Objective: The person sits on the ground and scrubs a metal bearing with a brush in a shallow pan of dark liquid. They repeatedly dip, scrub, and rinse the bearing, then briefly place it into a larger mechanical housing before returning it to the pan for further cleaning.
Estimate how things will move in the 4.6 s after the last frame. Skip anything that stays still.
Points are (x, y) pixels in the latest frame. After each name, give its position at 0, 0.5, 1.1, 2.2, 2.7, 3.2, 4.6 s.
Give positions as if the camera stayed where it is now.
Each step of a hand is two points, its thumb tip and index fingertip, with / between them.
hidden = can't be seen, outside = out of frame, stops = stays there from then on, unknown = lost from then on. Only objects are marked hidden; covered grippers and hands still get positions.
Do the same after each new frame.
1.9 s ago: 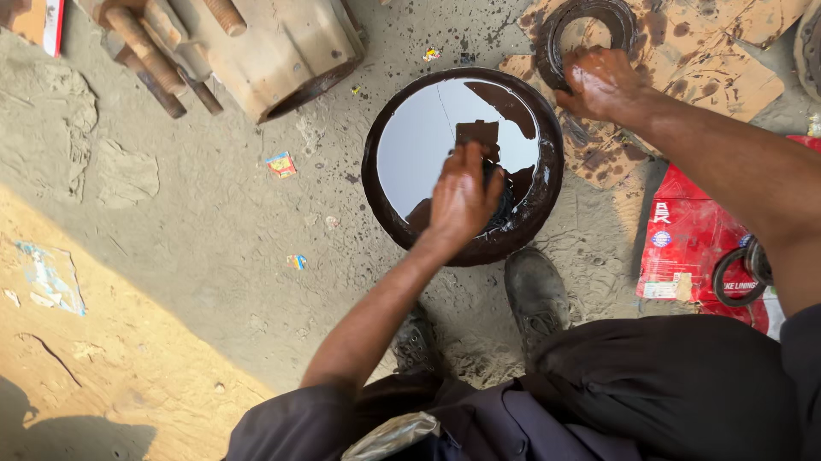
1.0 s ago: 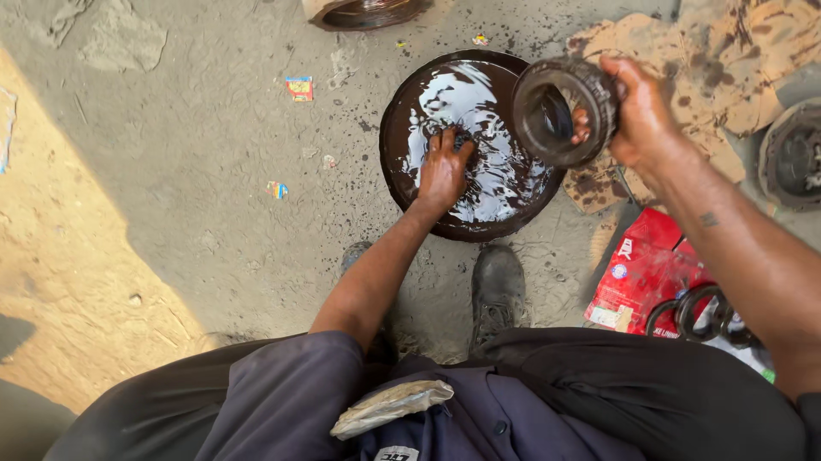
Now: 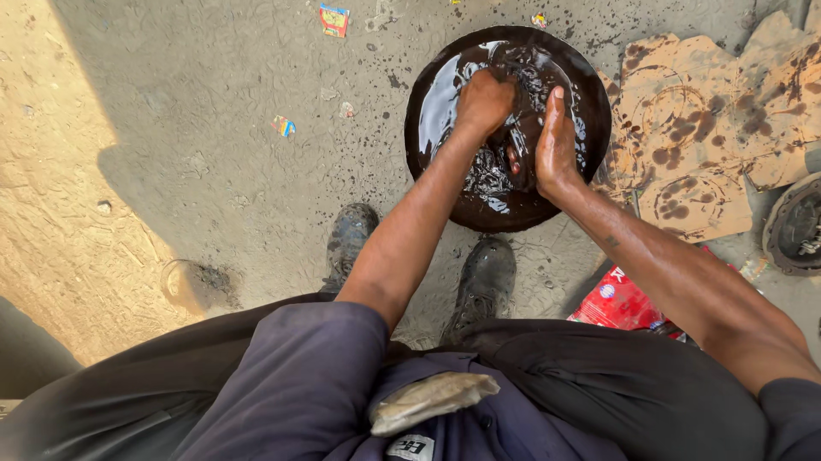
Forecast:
metal tapered roller bearing: (529, 138) (539, 140) (528, 140) (534, 151) (534, 151) (524, 125) (469, 102)
dark scrubbing rag: (504, 85) (543, 129) (498, 82) (522, 117) (530, 126) (497, 172) (538, 121)
left hand: (511, 82)/(500, 83) (540, 145)/(536, 110) (499, 77)/(487, 76) (521, 130)/(514, 103) (531, 142)/(535, 112) (498, 174)/(496, 161) (450, 57)/(464, 71)
right hand: (563, 93)/(533, 93) (581, 97)/(560, 90) (585, 88)/(527, 120) (574, 97)/(550, 93) (575, 85)/(530, 83) (584, 72)/(543, 79) (539, 134)/(537, 99)

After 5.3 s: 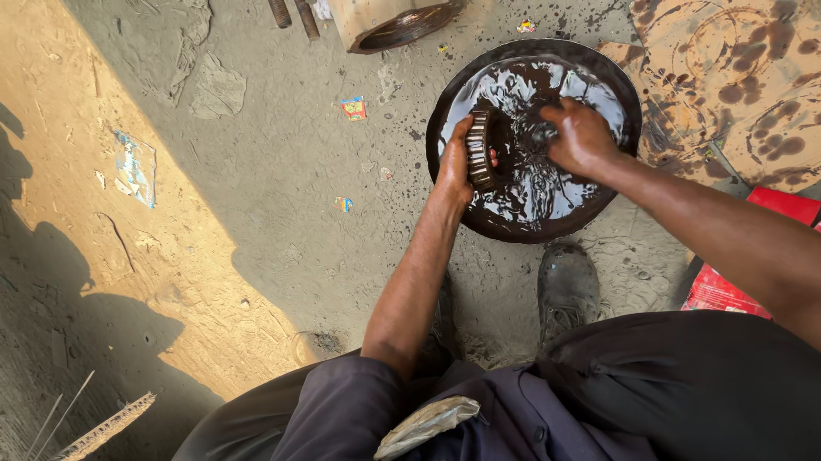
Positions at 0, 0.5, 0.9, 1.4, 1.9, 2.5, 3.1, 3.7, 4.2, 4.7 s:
metal tapered roller bearing: (488, 150) (505, 142) (494, 137) (499, 130) (513, 122) (503, 131) (495, 131) (497, 139) stops
dark scrubbing rag: (539, 131) (527, 118) (511, 150) (515, 105) (516, 167) (508, 155) (516, 157) (542, 117) (549, 106) (503, 125)
left hand: (465, 118)/(486, 125) (494, 114)/(500, 119) (471, 100)/(483, 118) (479, 99)/(483, 123) (507, 104)/(491, 123) (495, 99)/(486, 110) (480, 97)/(480, 112) (476, 111)/(494, 114) (482, 116)/(497, 127) (464, 111)/(499, 119)
right hand: (561, 148)/(545, 112) (518, 130)/(522, 121) (515, 161)/(512, 143) (524, 107)/(526, 91) (509, 155)/(511, 128) (512, 148)/(496, 137) (533, 147)/(528, 139) (532, 150)/(523, 94) (563, 118)/(565, 90) (488, 141)/(493, 121)

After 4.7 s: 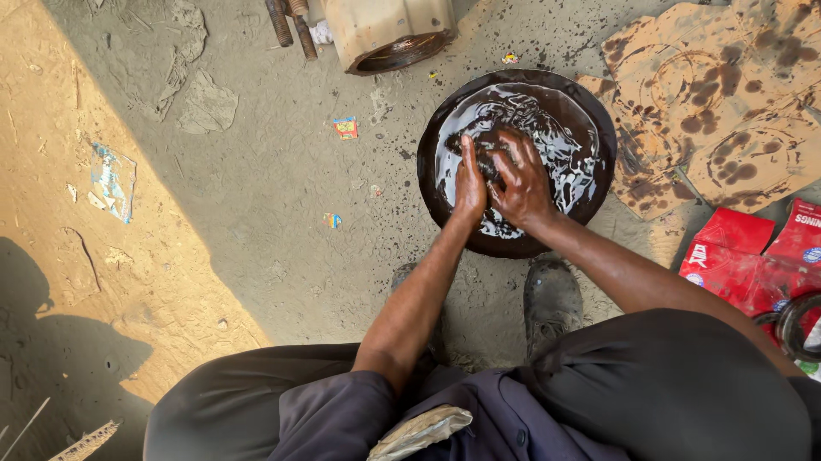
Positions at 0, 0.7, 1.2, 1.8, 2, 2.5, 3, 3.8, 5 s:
metal tapered roller bearing: (486, 166) (495, 170) (502, 151) (526, 185) (530, 194) (532, 174) (536, 176) (546, 165) (535, 161)
dark scrubbing rag: (502, 156) (495, 157) (516, 107) (532, 142) (551, 137) (573, 171) (597, 165) (562, 112) (533, 136)
left hand: (464, 139)/(494, 150) (491, 148)/(492, 164) (478, 141)/(496, 164) (485, 149)/(507, 164) (480, 157)/(507, 155) (497, 141)/(540, 177) (493, 140)/(551, 158) (529, 148)/(529, 184) (522, 135)/(536, 167)
right hand: (486, 170)/(492, 152) (497, 167)/(493, 152) (522, 119)/(524, 114) (530, 141)/(532, 121) (556, 135)/(550, 141) (563, 169)/(591, 142) (606, 157)/(626, 129) (568, 124)/(564, 97) (540, 148)/(555, 137)

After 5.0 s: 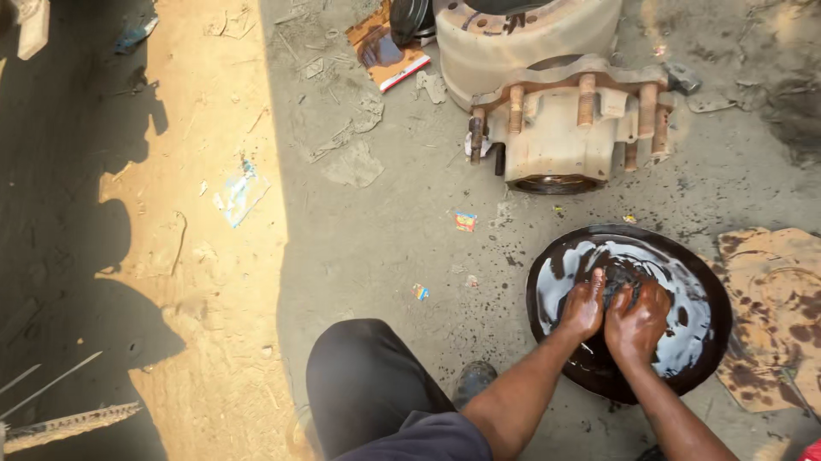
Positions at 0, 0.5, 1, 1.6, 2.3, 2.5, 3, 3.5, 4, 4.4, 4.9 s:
metal tapered roller bearing: (607, 302) (602, 294) (586, 298) (588, 306) (606, 303) (591, 303) (613, 290) (586, 281) (600, 287) stops
dark scrubbing rag: (622, 280) (616, 284) (629, 308) (611, 293) (623, 278) (618, 288) (626, 279) (627, 300) (620, 286) (610, 305) (603, 313)
left hand: (605, 276)/(602, 309) (600, 268)/(588, 300) (560, 255)/(562, 265) (579, 270)/(584, 277) (603, 284)/(595, 312) (590, 278)/(592, 308) (602, 277)/(605, 291) (569, 254)/(569, 275) (600, 262)/(594, 268) stops
right hand: (628, 293)/(641, 289) (613, 281)/(621, 287) (604, 332)/(624, 300) (609, 297)/(624, 288) (629, 286)/(629, 283) (601, 292)/(614, 283) (641, 277)/(649, 276) (610, 324)/(630, 294) (612, 282)/(621, 283) (602, 307)/(596, 298) (623, 299)/(628, 300)

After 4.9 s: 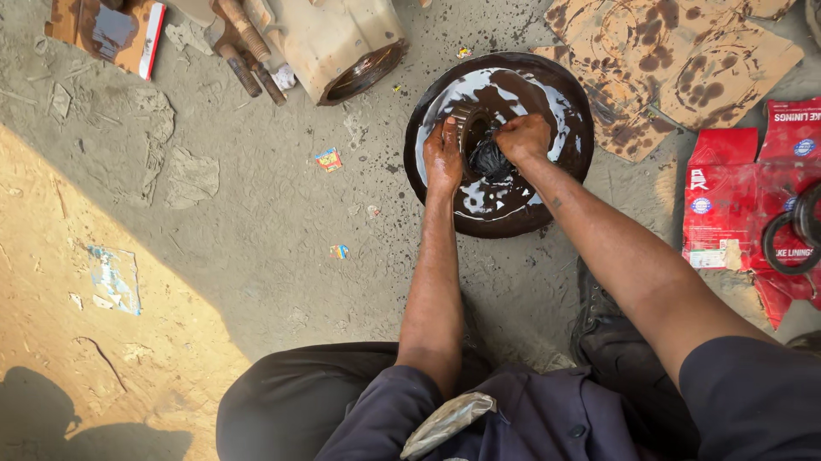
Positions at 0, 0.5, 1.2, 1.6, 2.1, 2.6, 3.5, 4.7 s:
metal tapered roller bearing: (472, 138) (474, 126) (483, 134) (473, 144) (472, 150) (474, 148) (494, 131) (486, 171)
dark scrubbing rag: (490, 158) (483, 152) (507, 161) (528, 120) (513, 118) (517, 144) (497, 110) (482, 110)
left hand: (451, 117)/(453, 122) (460, 105)/(464, 114) (474, 115)/(475, 122) (449, 124)/(467, 132) (450, 123)/(465, 132) (458, 122)/(479, 130) (469, 122)/(491, 124) (468, 132)/(487, 147)
right hand: (498, 133)/(502, 131) (478, 149)/(472, 141) (509, 151)/(502, 145) (547, 113)/(542, 97) (508, 164)/(499, 130) (535, 163)/(507, 140) (484, 110)/(502, 104) (475, 109)/(502, 92)

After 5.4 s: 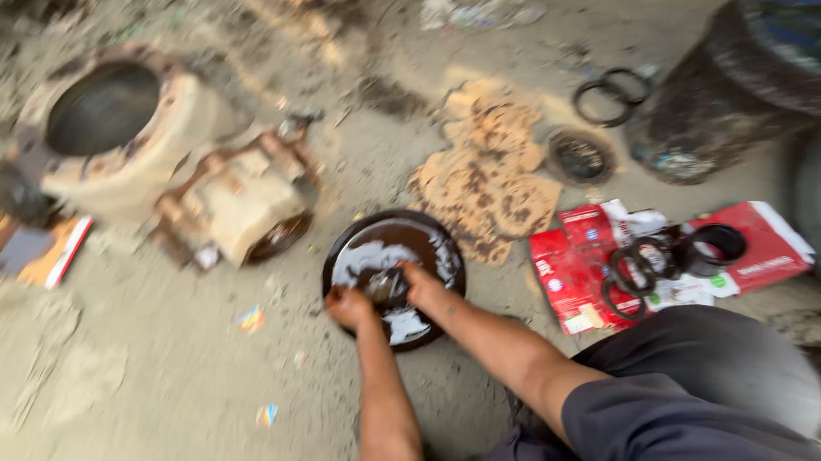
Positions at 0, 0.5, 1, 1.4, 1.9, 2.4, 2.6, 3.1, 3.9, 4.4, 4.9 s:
metal tapered roller bearing: (366, 297) (375, 284) (361, 279) (362, 276) (369, 282) (366, 272) (367, 272) (367, 266) stops
dark scrubbing rag: (389, 284) (402, 298) (389, 257) (394, 257) (372, 261) (375, 272) (377, 252) (383, 255) (372, 248) (378, 256) (379, 257)
left hand: (346, 283)/(342, 289) (344, 274)/(351, 270) (345, 266)/(339, 262) (338, 258)/(349, 257) (349, 254)/(349, 258) (340, 247)/(357, 257) (342, 249)/(351, 258) (339, 246)/(352, 252) stops
right hand: (392, 258)/(386, 261) (396, 268)/(392, 275) (387, 278)/(391, 240) (395, 281)/(390, 252) (373, 263)/(376, 258) (370, 269)/(369, 263) (377, 248)/(381, 252) (385, 244)/(385, 242) (373, 245)/(368, 232) (374, 251)/(376, 248) (371, 254)/(370, 246)

